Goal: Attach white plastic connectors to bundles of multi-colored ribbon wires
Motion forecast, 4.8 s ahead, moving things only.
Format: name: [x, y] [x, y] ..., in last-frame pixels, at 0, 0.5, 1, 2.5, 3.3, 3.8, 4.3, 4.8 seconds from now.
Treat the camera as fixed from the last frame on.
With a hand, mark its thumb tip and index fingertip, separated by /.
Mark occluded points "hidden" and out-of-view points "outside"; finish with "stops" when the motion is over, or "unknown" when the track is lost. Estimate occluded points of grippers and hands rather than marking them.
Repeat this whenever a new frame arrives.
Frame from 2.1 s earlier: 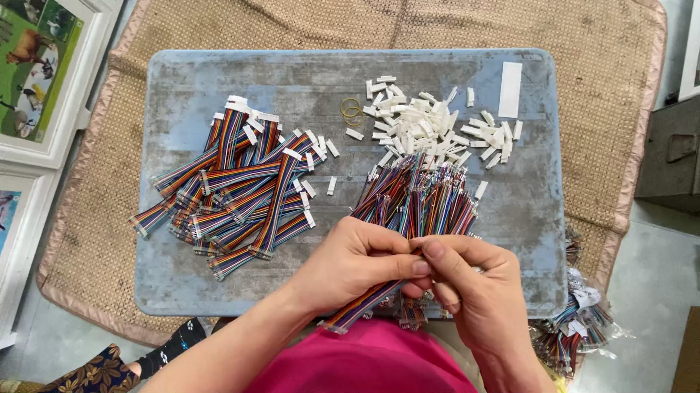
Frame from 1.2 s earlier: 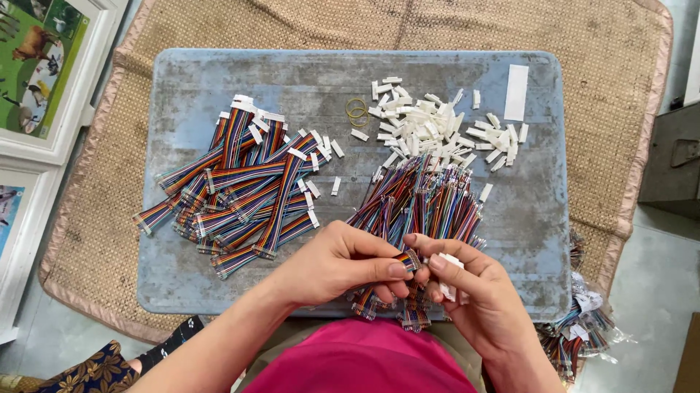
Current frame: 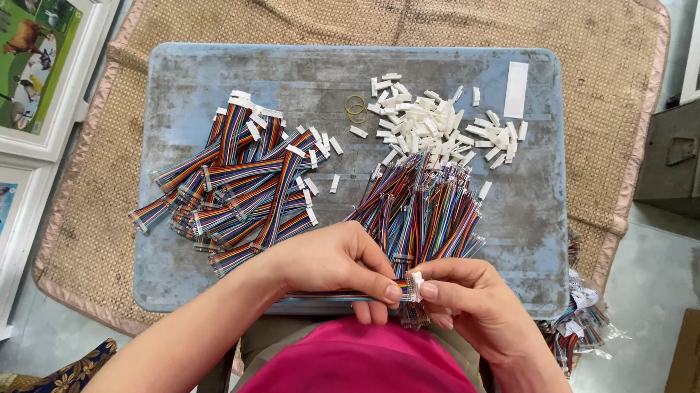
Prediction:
rainbow ribbon cable: [341, 296] [339, 284] [357, 267] [334, 261] [268, 185] stops
rainbow ribbon cable: hidden hidden hidden hidden [458, 235] [459, 212] [392, 245] [386, 263]
white plastic connector: [417, 285] [418, 279] [414, 265] [414, 262] [323, 176] stops
left hand: [398, 298]/[390, 310] [400, 290]/[392, 298] [403, 277]/[388, 288] [396, 271]/[388, 268] [430, 278]/[408, 278] [427, 299]/[436, 264] [398, 223]/[416, 219] [404, 222]/[416, 223]
right hand: [423, 291]/[412, 279] [423, 288]/[417, 277] [413, 275]/[415, 272] [416, 267]/[414, 258] [442, 277]/[446, 309] [433, 298]/[436, 334] [408, 316]/[428, 340] [413, 304]/[391, 293]

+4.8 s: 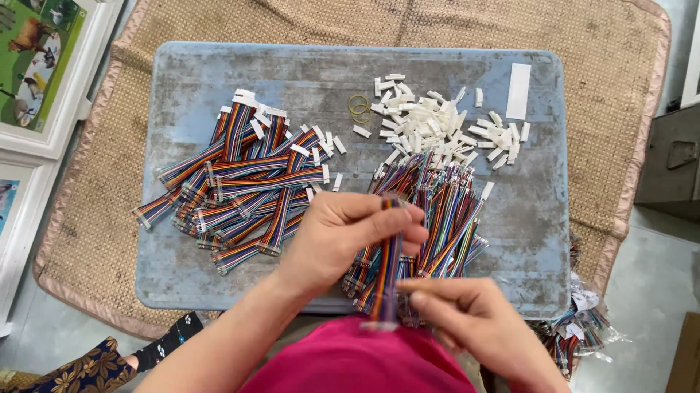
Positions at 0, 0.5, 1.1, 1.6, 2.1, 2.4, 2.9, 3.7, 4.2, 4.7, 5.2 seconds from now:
rainbow ribbon cable: [388, 260] [385, 298] [376, 285] [383, 287] [379, 287] [376, 294] [343, 293] stops
white plastic connector: hidden hidden hidden [427, 247] [405, 264] [409, 274] [416, 280] stops
white plastic connector: hidden hidden hidden [437, 273] [402, 320] hidden hidden [386, 312] stops
white plastic connector: hidden hidden hidden [447, 281] [448, 285] [448, 288] [449, 296] [450, 310] [442, 311] [447, 297] [452, 283]
left hand: [407, 219]/[419, 220] [433, 271]/[411, 294] [421, 262]/[424, 271] [410, 289]/[417, 297] [401, 287]/[410, 291] [403, 295]/[414, 298] [398, 293]/[394, 305] stops
right hand: [415, 301]/[392, 291] [447, 255]/[420, 244] [439, 239]/[413, 243] [434, 262]/[419, 234] [414, 275]/[394, 272] [415, 286]/[401, 273] [423, 288]/[409, 273] [422, 290]/[408, 274] [425, 291]/[409, 271] [422, 291]/[409, 273] [419, 290]/[411, 272]

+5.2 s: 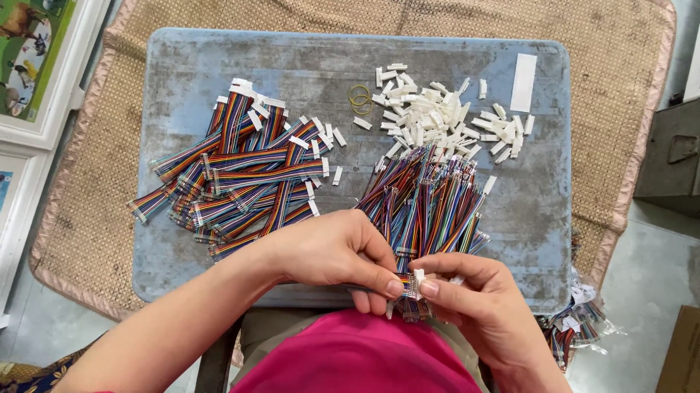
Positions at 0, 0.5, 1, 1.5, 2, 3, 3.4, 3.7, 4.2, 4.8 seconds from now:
rainbow ribbon cable: [345, 285] [343, 282] [342, 281] [345, 283] [343, 280] [350, 280] [344, 283] [348, 278] [352, 276] [358, 269]
white plastic connector: [419, 282] [420, 283] [421, 282] [419, 282] [420, 280] [421, 271] [417, 270] [413, 273] [411, 273] [411, 265]
left hand: [402, 292]/[393, 304] [399, 289]/[392, 302] [400, 289]/[394, 297] [400, 292]/[390, 302] [402, 289]/[391, 299] [406, 285]/[396, 293] [403, 283]/[395, 291] [400, 285]/[390, 296] [392, 282]/[372, 301] [399, 275]/[382, 293]
right hand: [423, 287]/[415, 268] [427, 287]/[415, 268] [427, 286]/[414, 268] [425, 288]/[411, 269] [427, 287]/[415, 267] [423, 278]/[417, 260] [418, 279]/[414, 263] [411, 281]/[413, 268] [410, 281]/[410, 269] [410, 274]/[408, 262]

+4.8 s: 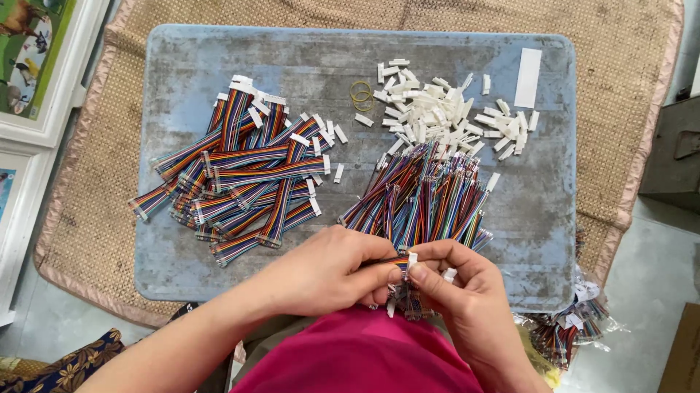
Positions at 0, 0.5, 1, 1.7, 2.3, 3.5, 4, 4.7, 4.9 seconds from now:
rainbow ribbon cable: [359, 266] [270, 177] stops
rainbow ribbon cable: hidden hidden hidden [475, 213] [429, 215] [389, 290] [391, 303] stops
white plastic connector: [412, 262] [321, 150] stops
left hand: [400, 273]/[383, 291] [353, 231]/[358, 203] [386, 276]/[388, 261] [453, 228]/[467, 210] [436, 280]/[452, 264] [437, 259]/[436, 275] [435, 273]/[439, 276] stops
right hand: [411, 271]/[410, 259] [407, 324]/[375, 303] [398, 321]/[388, 312] [504, 267]/[448, 260] [427, 282]/[418, 287] [464, 236]/[436, 253] [465, 225]/[433, 259] [462, 227]/[419, 248] [447, 228]/[419, 240]

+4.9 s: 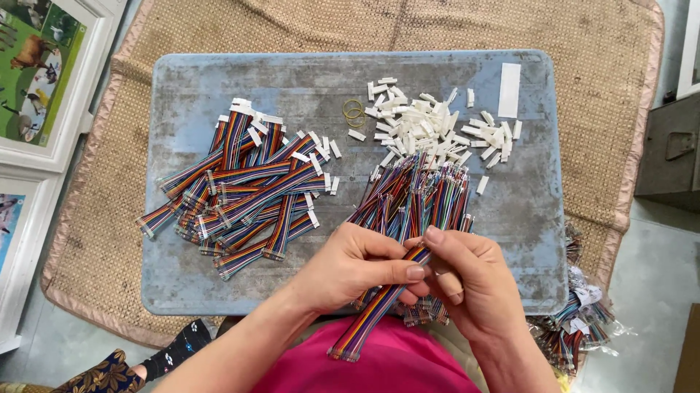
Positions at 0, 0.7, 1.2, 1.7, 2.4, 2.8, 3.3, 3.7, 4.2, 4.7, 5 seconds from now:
rainbow ribbon cable: [380, 303] [371, 283] [370, 287] [366, 281] [367, 283] [364, 283] [360, 299] [360, 310] [344, 303] [335, 300] [335, 298]
white plastic connector: hidden hidden hidden hidden hidden hidden [407, 266] [401, 282] [411, 277] [406, 285] [405, 290]
left hand: [419, 274]/[425, 276] [413, 253]/[418, 263] [412, 255]/[419, 265] [405, 252]/[414, 259] [406, 257]/[415, 260] [404, 254]/[409, 260] [395, 295]/[400, 301] [394, 310]/[399, 315] [394, 298]/[391, 308] [388, 300]/[387, 307] [388, 300]/[382, 310]
right hand: [431, 231]/[406, 244] [433, 238]/[412, 237] [433, 239]/[445, 265] [438, 238]/[411, 246] [423, 244]/[407, 247] [434, 234]/[404, 235] [412, 277]/[402, 245] [408, 288]/[394, 254] [416, 288]/[400, 266] [412, 294]/[397, 276] [413, 295]/[398, 275]

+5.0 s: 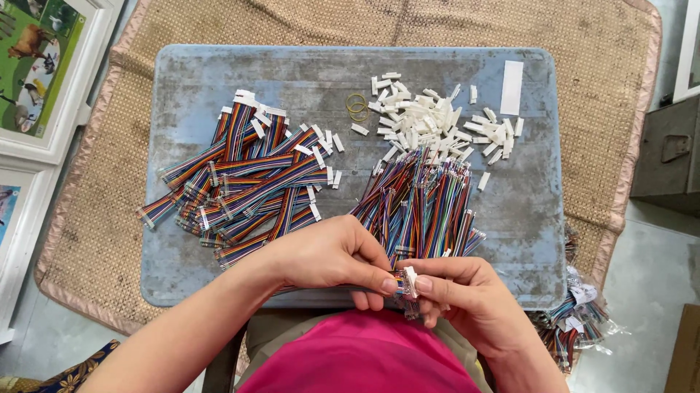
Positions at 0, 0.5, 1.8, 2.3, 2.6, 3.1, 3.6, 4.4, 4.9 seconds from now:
rainbow ribbon cable: [341, 287] [337, 289] [336, 292] [336, 291] [337, 289] [337, 292] [344, 285] [342, 281] [347, 271]
white plastic connector: [410, 281] [410, 288] [410, 286] [412, 285] [410, 282] [409, 284] [410, 272] [404, 276] [407, 266]
left hand: [395, 289]/[388, 299] [390, 294]/[387, 303] [391, 296]/[386, 305] [394, 295]/[384, 305] [394, 292]/[385, 301] [394, 298]/[384, 305] [400, 286]/[389, 297] [384, 284]/[370, 304] [394, 273]/[379, 294]
right hand: [418, 286]/[403, 267] [416, 294]/[401, 274] [418, 292]/[406, 276] [418, 292]/[406, 275] [416, 289]/[405, 274] [417, 289]/[407, 277] [410, 280]/[409, 269] [404, 284]/[403, 275] [408, 273]/[407, 267]

